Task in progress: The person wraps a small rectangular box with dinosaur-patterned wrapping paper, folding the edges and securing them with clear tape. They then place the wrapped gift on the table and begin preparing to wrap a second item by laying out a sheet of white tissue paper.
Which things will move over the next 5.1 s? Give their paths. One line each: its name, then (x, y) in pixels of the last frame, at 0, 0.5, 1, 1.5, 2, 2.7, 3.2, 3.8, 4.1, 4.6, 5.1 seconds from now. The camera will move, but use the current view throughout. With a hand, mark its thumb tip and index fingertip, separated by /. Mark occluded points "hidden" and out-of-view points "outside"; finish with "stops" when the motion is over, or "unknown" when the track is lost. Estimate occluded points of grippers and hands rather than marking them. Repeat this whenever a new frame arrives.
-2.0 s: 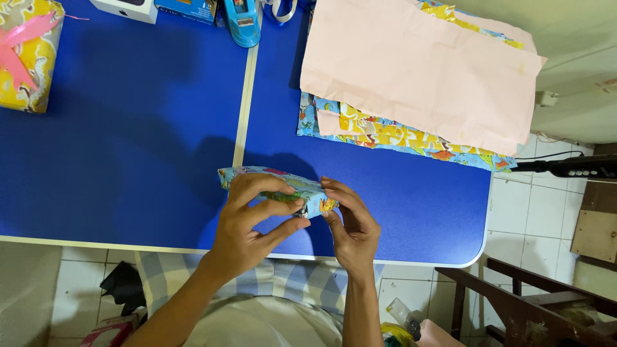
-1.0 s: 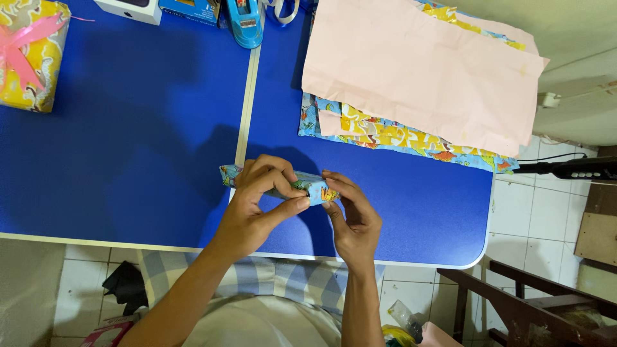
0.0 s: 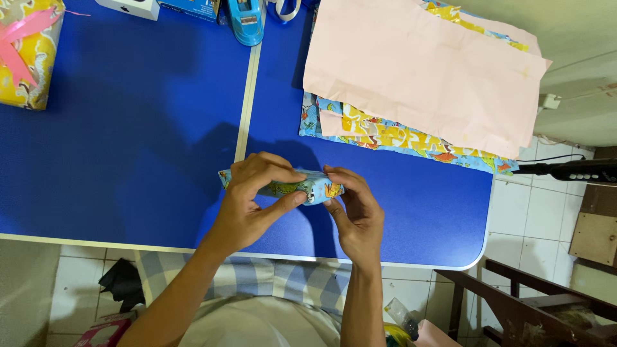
small box wrapped in blue dinosaur paper: (281, 184) (283, 184) (279, 184) (268, 176) (262, 173) (256, 160) (250, 161) stops
left hand: (303, 201)/(300, 183) (311, 197)/(311, 188) (305, 220)/(289, 171) (267, 193)/(269, 163) (251, 178)/(274, 164) (261, 146)/(267, 130) (250, 86)/(244, 80) (247, 46)/(242, 25) (247, 48)/(240, 28) (246, 43)/(240, 23) (248, 47)/(241, 29)
right hand: (322, 200)/(329, 176) (326, 199)/(334, 177) (322, 201)/(332, 180) (311, 198)/(327, 166) (299, 183)/(298, 170) (293, 143)/(300, 118) (284, 84)/(286, 72) (259, 14)/(263, 12) (251, 20)/(256, 16) (253, 17)/(260, 19) (259, 33)/(268, 41)

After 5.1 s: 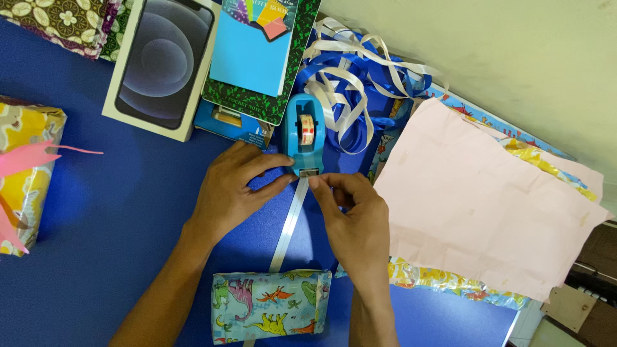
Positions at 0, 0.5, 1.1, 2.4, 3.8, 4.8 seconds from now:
small box wrapped in blue dinosaur paper: (271, 306) (271, 306) (271, 306) (271, 306) (266, 325) outside
piece of clear tape: (310, 174) (309, 179) (309, 180) (311, 195) (327, 328) outside
left hand: (292, 182)/(288, 160) (294, 181)/(287, 161) (291, 183)/(287, 161) (294, 178)/(286, 152) outside/(308, 324) outside
right hand: (314, 181)/(320, 181) (311, 189)/(313, 187) (310, 184)/(309, 181) (313, 199)/(314, 196) (315, 336)/(345, 304) outside

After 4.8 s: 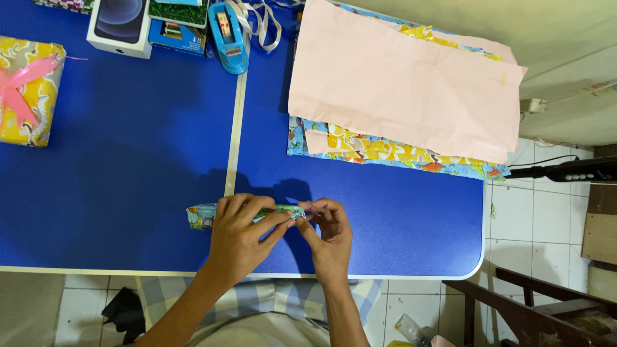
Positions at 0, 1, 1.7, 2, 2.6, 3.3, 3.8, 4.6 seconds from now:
piece of clear tape: (302, 205) (299, 218) (298, 216) (297, 216) (304, 218) hidden hidden hidden
left hand: (290, 224)/(286, 215) (290, 224)/(289, 213) (290, 227)/(291, 215) (290, 227)/(291, 216) (300, 218)/(298, 212) (304, 216)/(289, 214) (302, 214)/(278, 204) (305, 215)/(289, 205)
right hand: (298, 220)/(312, 203) (302, 226)/(303, 219) (302, 223)/(318, 205) (302, 221)/(319, 203) (303, 224)/(310, 214) stops

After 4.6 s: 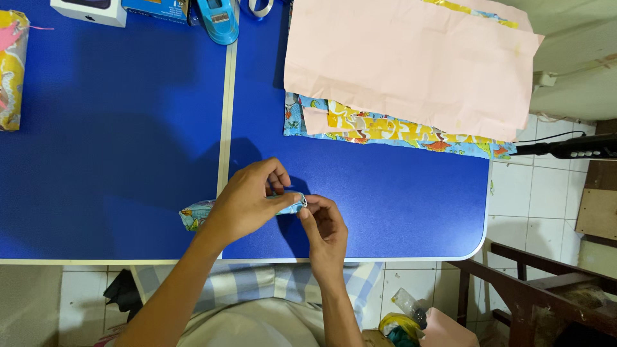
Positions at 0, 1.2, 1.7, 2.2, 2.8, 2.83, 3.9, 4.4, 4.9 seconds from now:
small box wrapped in blue dinosaur paper: (245, 209) (241, 187) (264, 188) (271, 186) (260, 187) (259, 187) (271, 192) (269, 192) (263, 192)
left hand: (300, 199)/(283, 188) (274, 183)/(280, 143) (269, 187)/(263, 149) (278, 198)/(274, 173) (242, 172)/(213, 136) (241, 171)/(215, 140) (268, 175)/(271, 158) (263, 191)/(264, 171) (224, 165)/(204, 133)
right hand: (301, 211)/(304, 199) (298, 182)/(297, 160) (298, 193)/(308, 165) (301, 195)/(313, 172) (269, 206)/(282, 172) (268, 206)/(281, 173) (264, 212)/(286, 182) (264, 212)/(282, 184) (274, 192)/(284, 171)

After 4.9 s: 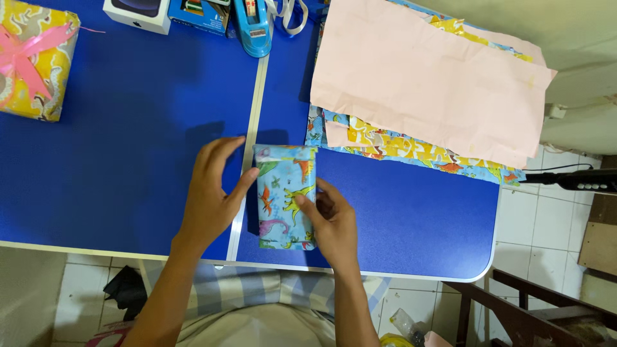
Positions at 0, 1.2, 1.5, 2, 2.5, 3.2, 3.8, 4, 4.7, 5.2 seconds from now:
small box wrapped in blue dinosaur paper: (286, 198) (274, 190) (285, 189) stops
left hand: (255, 169)/(240, 137) (261, 186)/(254, 174) (250, 173)/(243, 168) (249, 101)/(243, 100) (256, 37)/(252, 31) (259, 50)/(260, 41) (265, 54)/(267, 42) (269, 60)/(266, 40) (270, 68)/(263, 46) (268, 68)/(262, 45)
right hand: (298, 199)/(307, 179) (287, 195)/(301, 178) (298, 182)/(307, 171) (295, 114)/(298, 107) (295, 62)/(296, 60) (276, 68)/(276, 69) (282, 63)/(281, 63) (288, 48)/(289, 45) (270, 43)/(277, 45) (275, 50)/(281, 51)

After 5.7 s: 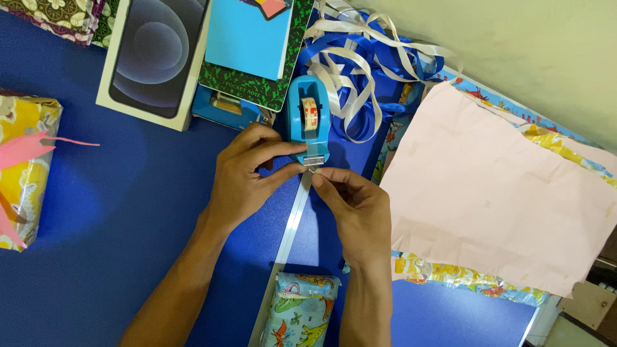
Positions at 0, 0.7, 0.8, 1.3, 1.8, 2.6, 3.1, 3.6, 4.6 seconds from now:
small box wrapped in blue dinosaur paper: (301, 319) (301, 319) (301, 319) (301, 319) (301, 319) (301, 319) (286, 322) outside outside
piece of clear tape: (313, 171) (313, 169) (314, 170) (313, 170) (311, 168) (336, 249) (326, 295) (339, 335) outside
left hand: (305, 171)/(304, 144) (304, 171)/(303, 145) (306, 172)/(305, 145) (303, 173)/(305, 147) (302, 170)/(304, 146) (307, 172)/(284, 165) (307, 324)/(319, 263) outside/(347, 338) outside
right hand: (317, 181)/(316, 172) (315, 178)/(317, 172) (316, 176)/(316, 172) (318, 172)/(317, 171) (316, 169)/(315, 169) (344, 252)/(344, 244) (323, 305)/(330, 291) outside/(352, 335) outside

